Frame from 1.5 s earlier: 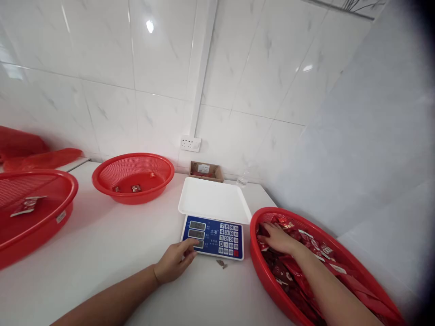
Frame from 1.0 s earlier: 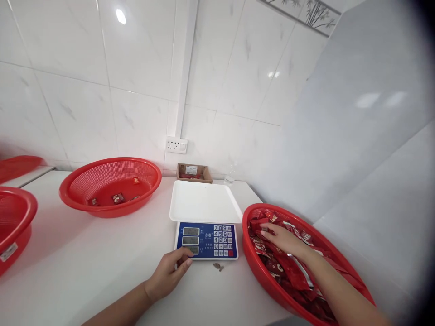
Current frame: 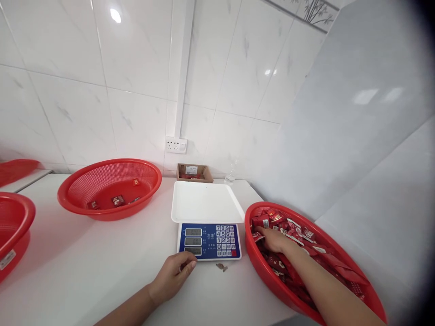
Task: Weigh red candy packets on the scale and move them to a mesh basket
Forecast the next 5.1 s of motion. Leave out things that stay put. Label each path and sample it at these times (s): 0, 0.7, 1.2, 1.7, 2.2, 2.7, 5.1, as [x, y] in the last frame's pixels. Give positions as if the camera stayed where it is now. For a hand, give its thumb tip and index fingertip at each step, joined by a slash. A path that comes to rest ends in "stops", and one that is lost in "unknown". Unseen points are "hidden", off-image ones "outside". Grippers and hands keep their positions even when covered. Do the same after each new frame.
small orange-red candy packet: hidden [268, 198] [198, 192] [198, 192] [198, 192] [195, 189] [203, 198]
long orange-red candy packet: hidden hidden [223, 209] [206, 211] stops
red and gold candy packet: hidden hidden [217, 202] [215, 190] [213, 204] hidden [213, 199]
right hand: [267, 244]/[254, 230] [262, 200]/[261, 196] [211, 198]/[211, 191] [205, 189]/[207, 183] [206, 206]/[208, 197] [191, 198]/[194, 188] [269, 242]/[260, 238]

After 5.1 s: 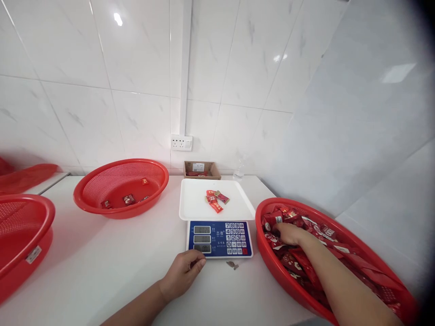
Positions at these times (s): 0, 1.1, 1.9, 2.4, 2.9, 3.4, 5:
dark red packet with white label: hidden hidden hidden [240, 197] [225, 207] [223, 205] [228, 207]
left hand: [204, 259]/[205, 266] [205, 259]/[205, 268] [202, 261]/[204, 267] [204, 264]/[207, 268] [204, 264]/[206, 268] [204, 264]/[206, 268] [217, 230]/[218, 225]

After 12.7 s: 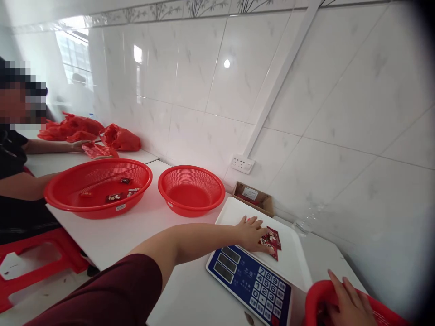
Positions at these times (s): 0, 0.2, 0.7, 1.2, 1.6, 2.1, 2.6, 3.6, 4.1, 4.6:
dark red candy packet: [275, 237] [275, 237] [275, 237] [275, 237] [275, 237] [275, 237] [275, 237] [260, 219] hidden hidden
dark red packet with white label: [270, 247] [275, 247] [265, 236] [265, 239] [265, 239] [265, 239] [265, 239] hidden hidden hidden
left hand: [278, 255]/[271, 231] [285, 260]/[277, 232] [262, 243]/[261, 217] [256, 238]/[252, 225] [243, 210]/[241, 207] [213, 190]/[212, 186] [269, 234]/[264, 215] [262, 222]/[258, 222] [217, 185]/[215, 181] [213, 208]/[215, 210]

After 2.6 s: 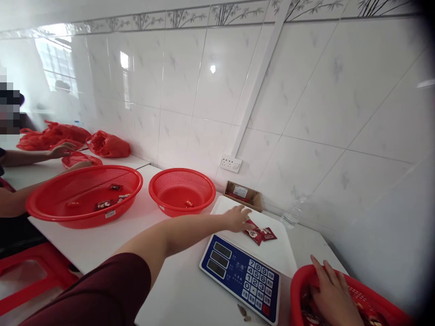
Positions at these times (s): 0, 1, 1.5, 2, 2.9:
dark red candy packet: [268, 234] [249, 215] hidden hidden hidden
left hand: [256, 227]/[251, 211] [250, 217]/[247, 218] [207, 185]/[205, 182] [202, 207]/[205, 209] [205, 255]/[209, 259]
right hand: [315, 283]/[311, 258] [317, 284]/[312, 258] [313, 286]/[312, 259] [316, 282]/[312, 258] [318, 308]/[306, 292]

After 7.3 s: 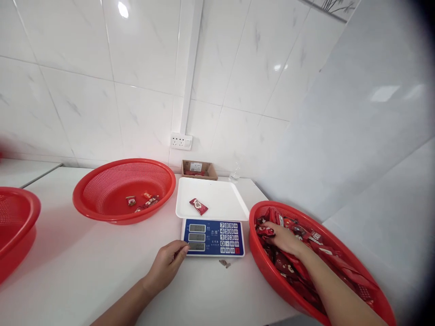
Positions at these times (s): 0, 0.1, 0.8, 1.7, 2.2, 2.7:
red packet with white lettering: [266, 231] [270, 226] [230, 196] [222, 202] stops
right hand: [269, 238]/[259, 226] [271, 233]/[263, 222] [227, 199]/[226, 193] [270, 247]/[272, 249] unknown

